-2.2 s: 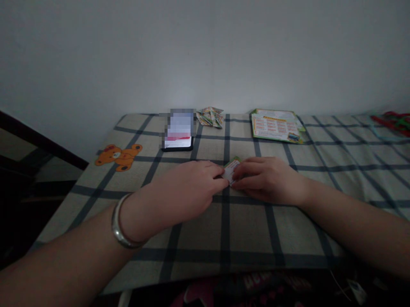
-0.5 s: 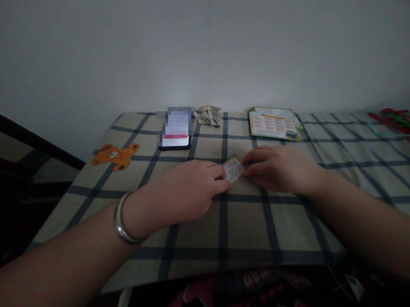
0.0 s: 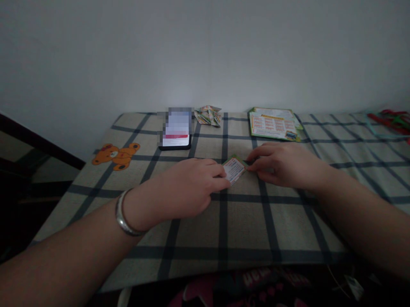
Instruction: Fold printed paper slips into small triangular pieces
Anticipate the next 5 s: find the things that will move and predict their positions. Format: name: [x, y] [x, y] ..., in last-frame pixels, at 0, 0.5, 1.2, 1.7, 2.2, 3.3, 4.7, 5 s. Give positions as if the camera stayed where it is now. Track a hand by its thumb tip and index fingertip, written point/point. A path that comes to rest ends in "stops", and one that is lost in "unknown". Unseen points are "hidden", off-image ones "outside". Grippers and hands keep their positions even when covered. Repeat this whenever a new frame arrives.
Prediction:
folded green and white printed paper slip: [233, 170] [232, 170] [231, 171] [234, 177] [231, 161] [232, 156] [234, 162] [233, 162]
left hand: [209, 190]/[227, 190] [210, 175]/[225, 182] [217, 170]/[223, 167] [228, 177]/[232, 169] [222, 163]/[226, 145] [219, 158]/[219, 147] [224, 176]/[237, 169] [223, 176]/[235, 167]
right hand: [259, 171]/[249, 171] [245, 166]/[238, 156] [238, 175]/[229, 156] [239, 175]/[237, 165] [239, 164]/[243, 160] [243, 154]/[254, 153] [244, 160]/[242, 158] [243, 161]/[242, 157]

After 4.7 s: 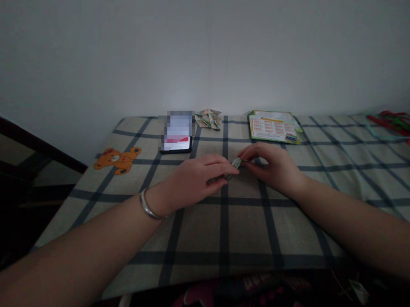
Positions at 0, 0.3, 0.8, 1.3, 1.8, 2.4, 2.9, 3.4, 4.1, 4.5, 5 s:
left hand: [225, 181]/[238, 174] [224, 181]/[235, 172] [226, 181]/[232, 172] [220, 176]/[232, 164] [215, 168]/[222, 161] [217, 172]/[223, 173] [218, 179]/[224, 182] [220, 182]/[227, 184] [221, 186]/[233, 186] stops
right hand: [245, 164]/[242, 162] [244, 166]/[242, 162] [245, 165]/[243, 163] [242, 169]/[241, 164] [244, 168]/[238, 169] [245, 170]/[240, 171] [243, 186]/[236, 185] [246, 182]/[239, 185] [242, 168]/[240, 170] [240, 165]/[239, 166] [238, 165]/[239, 166]

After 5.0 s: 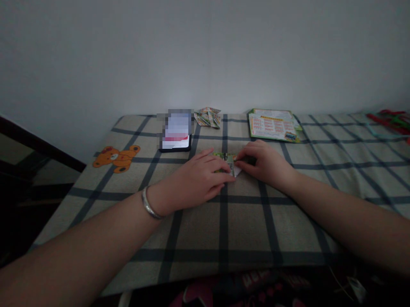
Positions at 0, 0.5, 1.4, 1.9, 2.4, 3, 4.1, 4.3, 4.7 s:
right hand: [237, 163]/[238, 164] [235, 162]/[239, 164] [243, 172]/[237, 170] [240, 169]/[236, 169] [240, 168]/[235, 168] [241, 168]/[235, 167] [245, 174]/[240, 175] [248, 172]/[244, 174] [250, 170]/[245, 171]

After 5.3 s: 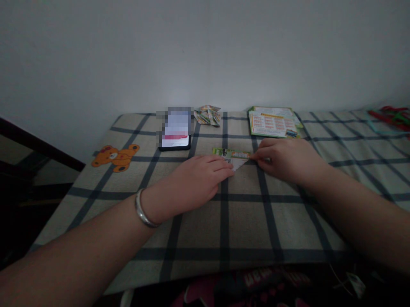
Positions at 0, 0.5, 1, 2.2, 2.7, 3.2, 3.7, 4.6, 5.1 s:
left hand: [218, 181]/[235, 174] [216, 179]/[230, 177] [221, 177]/[227, 173] [222, 163]/[227, 160] [221, 166]/[226, 161] [222, 164]/[219, 162] [216, 162]/[223, 153] [222, 173]/[230, 170] [219, 170]/[227, 166]
right hand: [258, 159]/[254, 160] [254, 160]/[257, 162] [250, 158]/[245, 154] [242, 163]/[237, 163] [242, 160]/[237, 158] [249, 152]/[246, 152] [244, 155]/[241, 149] [242, 158]/[241, 158] [247, 165]/[235, 162]

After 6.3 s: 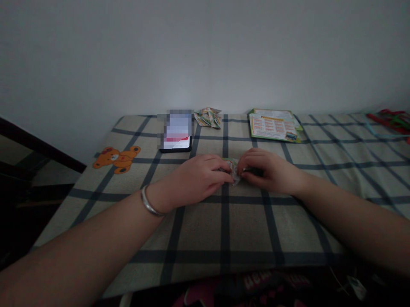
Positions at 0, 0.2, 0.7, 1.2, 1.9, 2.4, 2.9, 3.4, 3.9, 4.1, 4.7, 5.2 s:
right hand: [243, 177]/[240, 177] [240, 174]/[240, 172] [242, 172]/[245, 173] [245, 172]/[246, 172] [239, 167]/[242, 169] [239, 167]/[241, 168] [244, 177]/[239, 173] [240, 171]/[235, 171] [239, 172]/[235, 170] [240, 172]/[235, 171] [241, 179]/[235, 180] [247, 173]/[242, 175]

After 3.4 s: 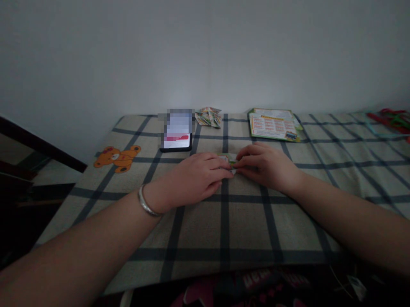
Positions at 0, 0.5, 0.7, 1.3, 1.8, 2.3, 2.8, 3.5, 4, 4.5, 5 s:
left hand: [221, 182]/[235, 178] [222, 182]/[234, 178] [223, 182]/[231, 178] [222, 183]/[228, 180] [220, 182]/[230, 180] [219, 183]/[231, 179] [217, 181]/[231, 180] [219, 182]/[228, 180] [219, 183]/[228, 179] [215, 173]/[216, 171] [210, 167]/[210, 164]
right hand: [239, 170]/[235, 169] [239, 171]/[235, 169] [239, 171]/[234, 170] [240, 178]/[234, 179] [246, 172]/[241, 174] [251, 167]/[245, 168] [254, 163]/[250, 165] [242, 180]/[238, 182] [248, 172]/[245, 172] [250, 169]/[252, 171] [246, 167]/[245, 167]

